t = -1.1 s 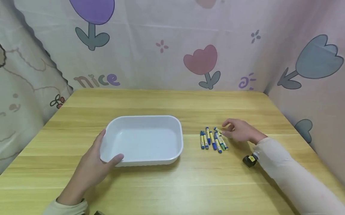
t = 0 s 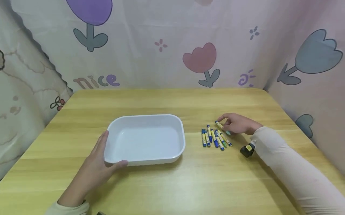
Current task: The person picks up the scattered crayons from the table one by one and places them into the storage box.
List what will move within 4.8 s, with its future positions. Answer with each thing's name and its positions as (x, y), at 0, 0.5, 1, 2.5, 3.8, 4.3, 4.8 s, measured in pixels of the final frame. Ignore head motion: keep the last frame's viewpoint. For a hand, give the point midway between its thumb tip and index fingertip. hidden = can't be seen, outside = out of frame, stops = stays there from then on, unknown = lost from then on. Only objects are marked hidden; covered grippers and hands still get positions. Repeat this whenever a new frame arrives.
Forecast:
light teal crayon: (223, 128) (219, 121) (209, 117) (177, 115) (148, 123) (150, 133) (154, 136)
right hand: (218, 125) (214, 118) (203, 113) (170, 111) (139, 122) (142, 133) (147, 137)

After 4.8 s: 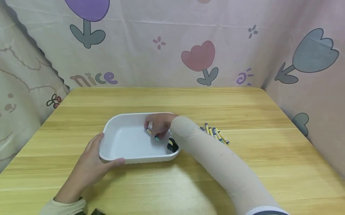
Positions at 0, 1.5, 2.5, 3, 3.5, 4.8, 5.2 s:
yellow crayon: (223, 137) (223, 137) (223, 137) (223, 137) (224, 137) (213, 123) (208, 120)
right hand: (145, 135) (147, 120) (202, 115) (212, 126) (217, 133) (206, 120) (202, 117)

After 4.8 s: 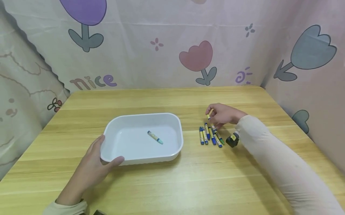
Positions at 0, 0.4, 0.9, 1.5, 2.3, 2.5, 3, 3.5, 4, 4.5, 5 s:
yellow crayon: (211, 122) (207, 120) (201, 118) (193, 116) (180, 115) (177, 115) (168, 116) (157, 120) (150, 129) (148, 135) (148, 139)
right hand: (205, 119) (201, 117) (194, 113) (185, 111) (172, 110) (168, 110) (158, 112) (147, 118) (140, 127) (138, 134) (138, 139)

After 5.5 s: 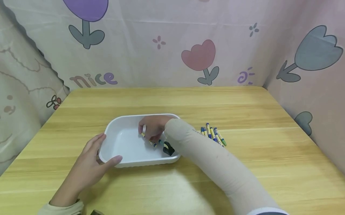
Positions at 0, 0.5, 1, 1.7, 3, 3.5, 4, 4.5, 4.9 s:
yellow crayon: (149, 140) (142, 149) stops
green crayon: (222, 138) (222, 138) (222, 138) (222, 138) (222, 138) (218, 125) (197, 118) (177, 121) (163, 125)
right hand: (139, 140) (138, 136) (143, 124) (182, 111) (215, 133) (210, 121) (187, 114) (166, 118) (151, 124)

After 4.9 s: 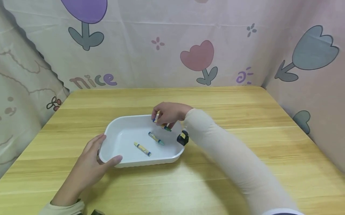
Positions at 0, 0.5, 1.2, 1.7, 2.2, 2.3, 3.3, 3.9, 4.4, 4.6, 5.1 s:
green crayon: (162, 125) (153, 134) (147, 148) stops
blue crayon: (213, 138) (213, 138) (213, 138) (213, 138) (213, 138) (213, 138) (213, 138) (213, 138) (213, 136) (213, 136) (214, 130)
right hand: (150, 124) (142, 133) (142, 136) (147, 127) (165, 114) (171, 113) (208, 126) (211, 134) (210, 131) (209, 130) (208, 126)

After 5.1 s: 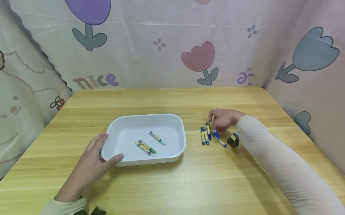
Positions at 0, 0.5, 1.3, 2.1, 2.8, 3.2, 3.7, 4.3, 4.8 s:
blue crayon: (215, 130) (211, 121) (190, 118) (164, 122) (152, 132) (150, 144) stops
right hand: (208, 126) (203, 118) (179, 115) (151, 122) (140, 131) (140, 132) (149, 121) (177, 113) (199, 120)

